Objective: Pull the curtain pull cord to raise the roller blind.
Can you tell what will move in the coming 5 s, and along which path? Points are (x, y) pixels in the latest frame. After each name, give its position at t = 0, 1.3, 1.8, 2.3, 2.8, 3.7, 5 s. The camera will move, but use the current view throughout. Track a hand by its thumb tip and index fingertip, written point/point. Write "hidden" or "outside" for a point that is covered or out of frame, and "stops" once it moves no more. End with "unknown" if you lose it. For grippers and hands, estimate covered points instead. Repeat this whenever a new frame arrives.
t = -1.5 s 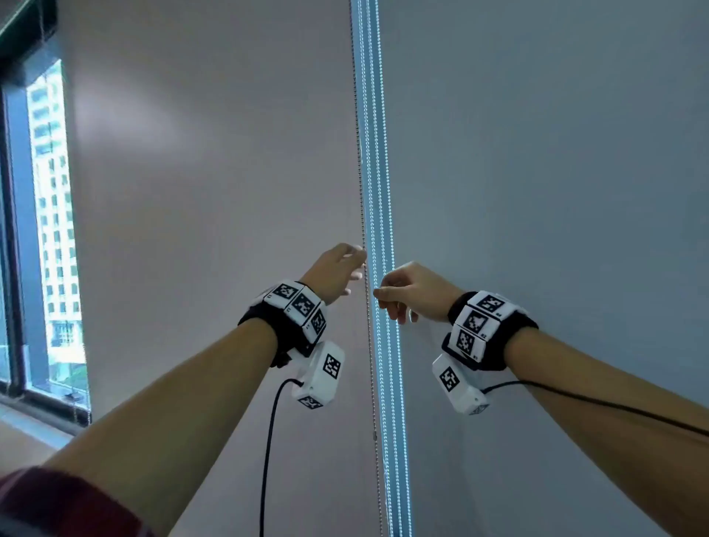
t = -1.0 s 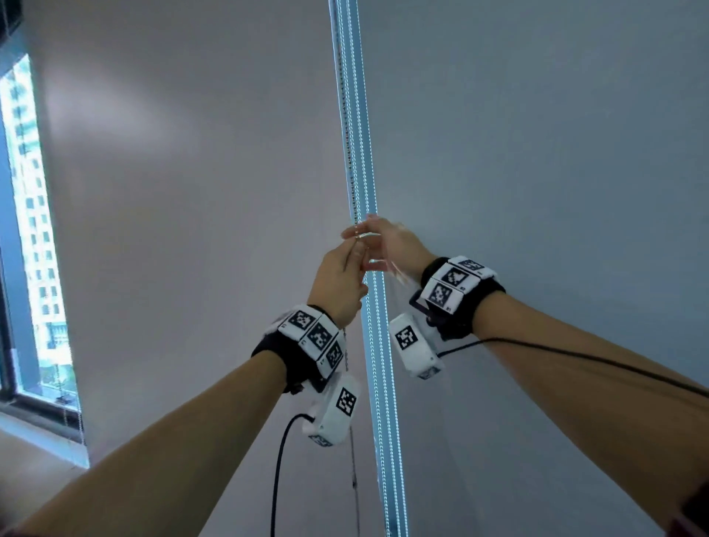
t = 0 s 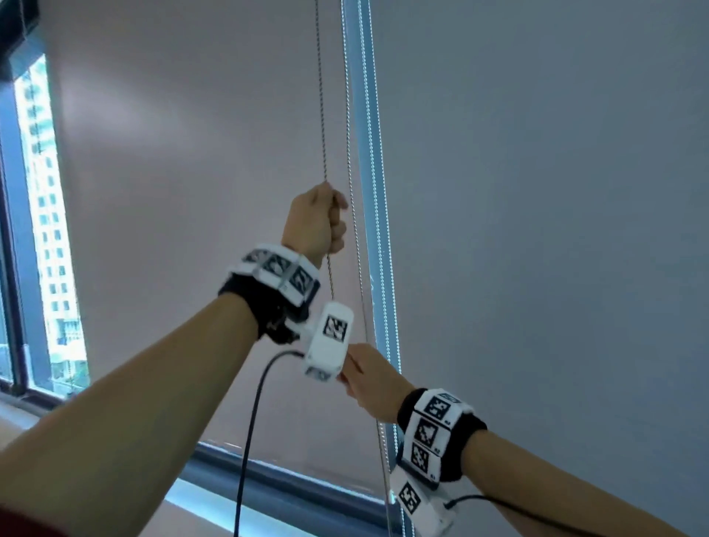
metal bead pull cord: (329, 260) (339, 241) (301, 204) (269, 183) (290, 157) (296, 159) (290, 153)
grey-brown roller blind: (205, 221) (217, 135) (214, 121) (207, 99) (205, 52) (201, 18) outside
left hand: (328, 189)/(344, 204) (339, 201)/(347, 221) (284, 232)/(305, 243) (272, 136)/(277, 152) (301, 224)/(307, 236) (299, 169)/(310, 190) (295, 167)/(303, 184)
right hand: (336, 356)/(349, 381) (343, 226)/(320, 230) (296, 152)/(276, 172) (274, 224)/(262, 234) (284, 107)/(270, 121) (295, 103)/(277, 102) (283, 90)/(267, 103)

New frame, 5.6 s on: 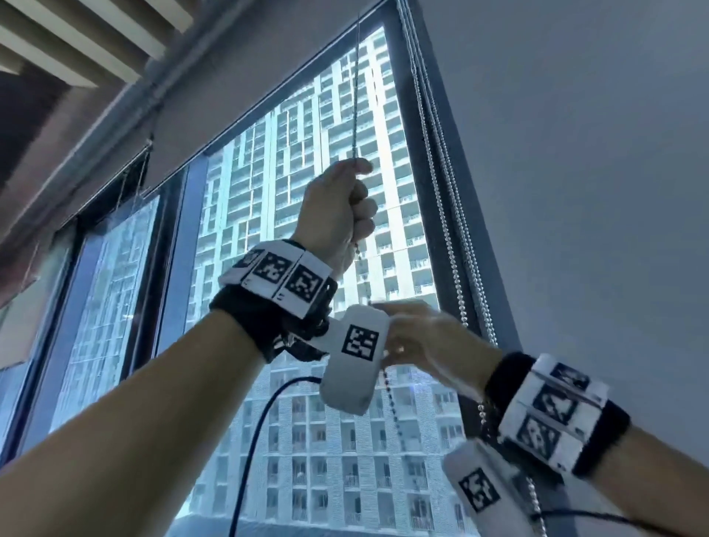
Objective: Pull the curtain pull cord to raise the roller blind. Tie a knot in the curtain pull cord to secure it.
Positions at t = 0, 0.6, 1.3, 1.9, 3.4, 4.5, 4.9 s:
metal bead pull cord: (360, 260) (386, 272) (357, 286) (356, 292) (408, 354) (391, 395) (379, 372)
grey-brown roller blind: (255, 72) (237, 67) (224, 61) (226, 71) hidden hidden hidden
left hand: (349, 172)/(370, 175) (343, 247)/(366, 247) (355, 207)/(366, 218) (353, 217)/(359, 235) (430, 365)/(458, 345) (329, 278)/(402, 303) (345, 282)/(400, 304)
right hand: (369, 317)/(349, 334) (373, 207)/(352, 225) (357, 319)/(343, 344) (363, 314)/(341, 335) (386, 355)/(398, 380) (406, 405)/(416, 441) (371, 375)/(376, 387)

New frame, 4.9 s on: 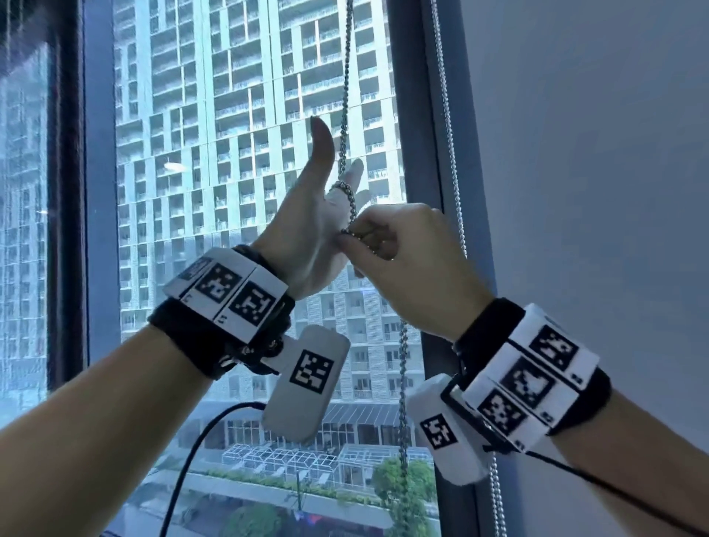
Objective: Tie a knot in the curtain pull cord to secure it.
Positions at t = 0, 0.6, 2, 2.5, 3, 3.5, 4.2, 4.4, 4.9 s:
metal bead pull cord: (349, 230) (371, 219) (358, 238) (340, 225) (332, 231) (320, 245) (314, 265) (326, 253) (331, 233)
left hand: (317, 114)/(372, 167) (346, 133)/(394, 171) (327, 128)/(381, 164) (318, 145)/(361, 160) (308, 154)/(346, 173) (305, 156)/(349, 174) (269, 187)/(323, 199) (288, 182)/(297, 207) (303, 194)/(301, 220)
right hand: (342, 231)/(345, 246) (358, 223)/(361, 217) (367, 232)/(365, 246) (444, 100)/(446, 105) (567, 75)/(561, 84) (311, 250)/(316, 248) (329, 282)/(334, 301) (325, 245)/(318, 265) (363, 238)/(351, 266)

